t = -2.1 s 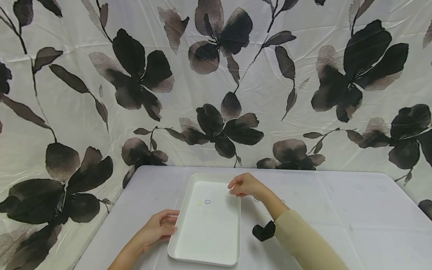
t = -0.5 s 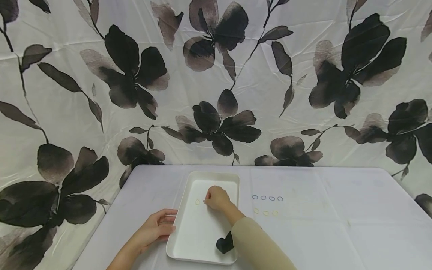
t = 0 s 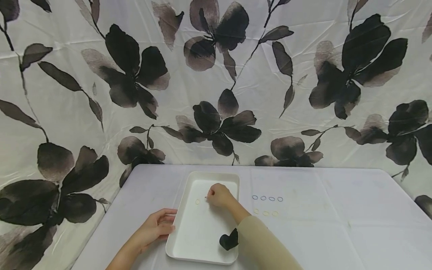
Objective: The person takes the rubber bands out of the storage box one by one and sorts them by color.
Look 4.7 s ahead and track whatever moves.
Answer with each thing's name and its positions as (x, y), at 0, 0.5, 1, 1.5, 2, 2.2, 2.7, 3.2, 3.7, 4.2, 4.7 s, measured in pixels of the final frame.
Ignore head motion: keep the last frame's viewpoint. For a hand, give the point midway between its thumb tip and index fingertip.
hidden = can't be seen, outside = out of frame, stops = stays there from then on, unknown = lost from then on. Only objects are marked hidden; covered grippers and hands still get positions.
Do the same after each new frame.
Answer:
blue rubber band: (207, 198) (209, 196) (213, 196) (222, 196) (233, 194) (238, 193) (248, 191) (256, 189) (264, 188) (274, 189) (282, 191)
right hand: (204, 198) (205, 196) (208, 196) (217, 197) (228, 194) (233, 192) (242, 190) (250, 188) (258, 188) (267, 188) (275, 191)

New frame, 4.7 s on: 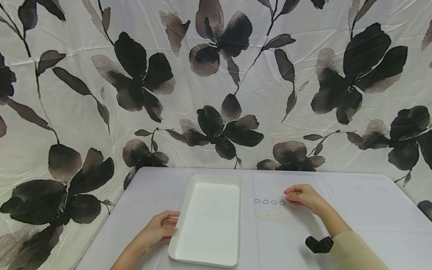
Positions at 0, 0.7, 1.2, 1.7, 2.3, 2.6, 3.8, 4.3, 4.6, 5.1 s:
blue rubber band: (284, 195) (289, 201) stops
right hand: (278, 195) (282, 200) (280, 201) (274, 191) (253, 182) (242, 181) (208, 198) (199, 201) (195, 203) (196, 205)

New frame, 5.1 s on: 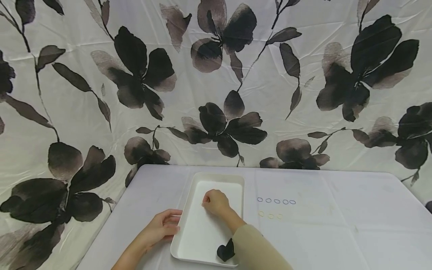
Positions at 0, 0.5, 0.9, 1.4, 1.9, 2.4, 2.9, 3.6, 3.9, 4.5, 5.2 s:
yellow rubber band: (203, 204) (204, 206) (208, 205) (213, 204) (219, 203) (226, 201) (234, 201) (243, 200) (246, 198) (253, 199) (266, 202)
right hand: (198, 203) (202, 205) (206, 203) (210, 202) (214, 199) (221, 198) (228, 198) (238, 197) (240, 195) (247, 196) (259, 199)

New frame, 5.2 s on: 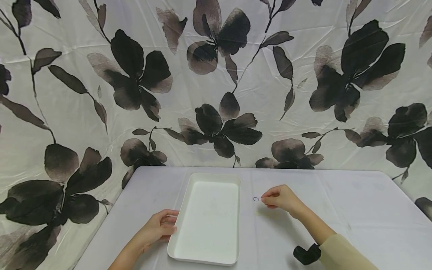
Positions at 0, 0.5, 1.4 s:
yellow rubber band: (261, 201) (270, 203) (281, 214)
right hand: (254, 199) (262, 201) (274, 211)

